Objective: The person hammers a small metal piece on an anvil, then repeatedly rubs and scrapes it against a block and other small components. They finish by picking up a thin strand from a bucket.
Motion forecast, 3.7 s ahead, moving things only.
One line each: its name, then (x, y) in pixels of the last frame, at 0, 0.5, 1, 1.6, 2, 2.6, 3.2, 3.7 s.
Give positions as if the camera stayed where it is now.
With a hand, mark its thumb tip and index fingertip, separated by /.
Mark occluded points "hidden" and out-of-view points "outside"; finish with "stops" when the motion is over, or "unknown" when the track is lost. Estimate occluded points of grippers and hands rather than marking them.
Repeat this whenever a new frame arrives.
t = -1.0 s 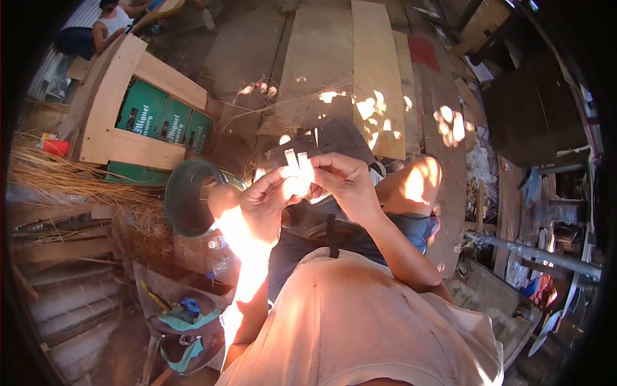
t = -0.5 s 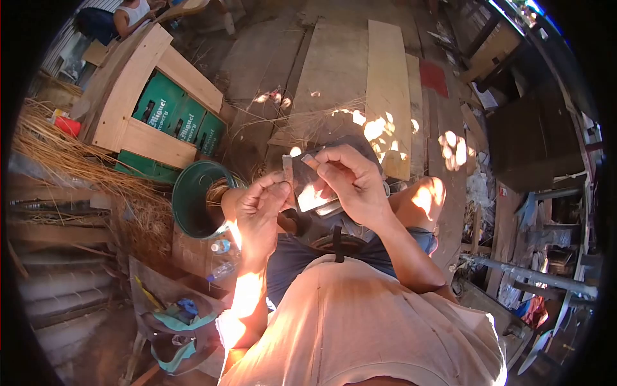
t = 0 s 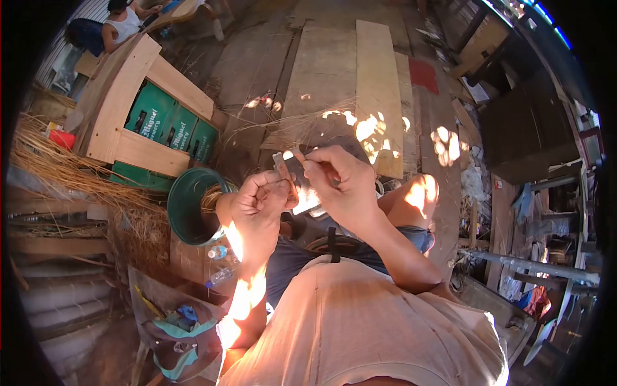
small flat metal strip: (283, 170) (284, 166) (287, 170) (280, 167) (286, 171) (279, 184) (212, 278) (220, 273)
small flat metal strip: (302, 160) (290, 167) (291, 167) (286, 169) (291, 173) (287, 184) (220, 256) (222, 263)
left hand: (283, 184)/(284, 176) (287, 179)/(285, 172) (288, 185)/(282, 173) (278, 181)/(280, 166) (285, 186)/(284, 168) (274, 187)/(271, 168) (201, 267)/(201, 254) (207, 271)/(199, 258)
right hand: (308, 170)/(310, 164) (301, 175)/(295, 161) (300, 171)/(296, 165) (297, 176)/(292, 167) (300, 174)/(296, 170) (297, 188)/(294, 185) (230, 257)/(232, 253) (228, 266)/(227, 260)

